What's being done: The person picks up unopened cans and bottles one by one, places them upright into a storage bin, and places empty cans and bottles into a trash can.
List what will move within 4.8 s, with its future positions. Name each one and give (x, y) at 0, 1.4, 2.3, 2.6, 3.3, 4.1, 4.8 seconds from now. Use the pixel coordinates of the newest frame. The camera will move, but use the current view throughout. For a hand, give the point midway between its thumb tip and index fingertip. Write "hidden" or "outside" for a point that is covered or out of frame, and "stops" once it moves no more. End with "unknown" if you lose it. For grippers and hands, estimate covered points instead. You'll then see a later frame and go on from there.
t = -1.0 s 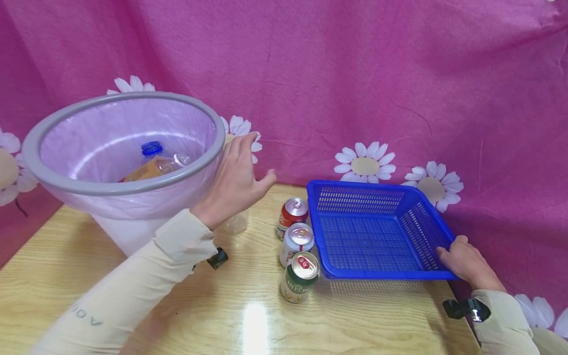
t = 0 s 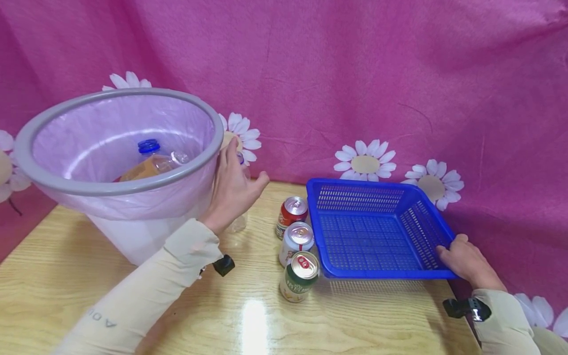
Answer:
clear plastic bottle with blue neck ring: (239, 213) (239, 213) (240, 193) (240, 194) (240, 195) (240, 196) (247, 202)
left hand: (255, 155) (251, 164) (254, 174) (254, 175) (255, 180) (256, 181) (264, 186)

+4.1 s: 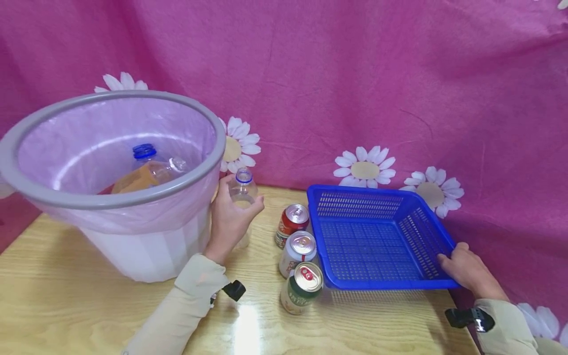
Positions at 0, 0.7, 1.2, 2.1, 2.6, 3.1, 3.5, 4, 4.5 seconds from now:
clear plastic bottle with blue neck ring: (240, 202) (247, 208) (250, 208) (260, 207) (267, 200) (276, 192) (276, 183) (279, 173) (283, 164)
left hand: (256, 186) (265, 191) (271, 194) (283, 195) (291, 189) (303, 182) (306, 174) (312, 164) (320, 158)

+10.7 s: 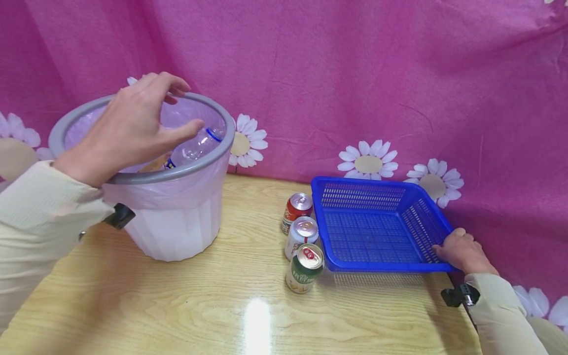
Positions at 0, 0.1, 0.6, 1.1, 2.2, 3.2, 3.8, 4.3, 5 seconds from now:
left hand: (203, 111) (204, 111) (211, 111) (219, 118) (249, 137) (284, 173) (294, 211) (296, 232) (306, 250)

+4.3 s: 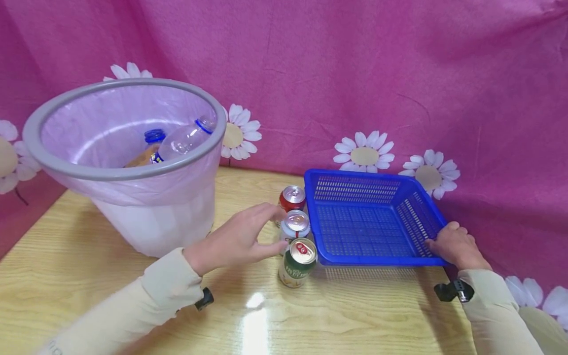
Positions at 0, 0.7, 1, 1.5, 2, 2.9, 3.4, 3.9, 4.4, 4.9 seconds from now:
green can with gold top: (297, 262) (297, 262) (297, 262) (297, 262) (299, 262) (302, 269) (304, 271) stops
left hand: (291, 228) (301, 245) (307, 250) (313, 257) (314, 256) (315, 256) (317, 259) (321, 263) stops

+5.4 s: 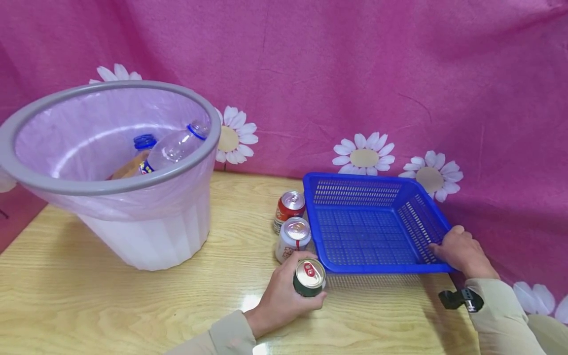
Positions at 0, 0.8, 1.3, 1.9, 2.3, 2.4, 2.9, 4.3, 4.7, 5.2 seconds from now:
green can with gold top: (306, 283) (301, 275) (301, 270) (306, 259) (313, 248) (316, 246) (329, 241) (353, 234) (353, 238) (354, 242)
left hand: (323, 273) (318, 265) (320, 259) (325, 248) (332, 238) (334, 237) (348, 232) (369, 228) (368, 232) (368, 238)

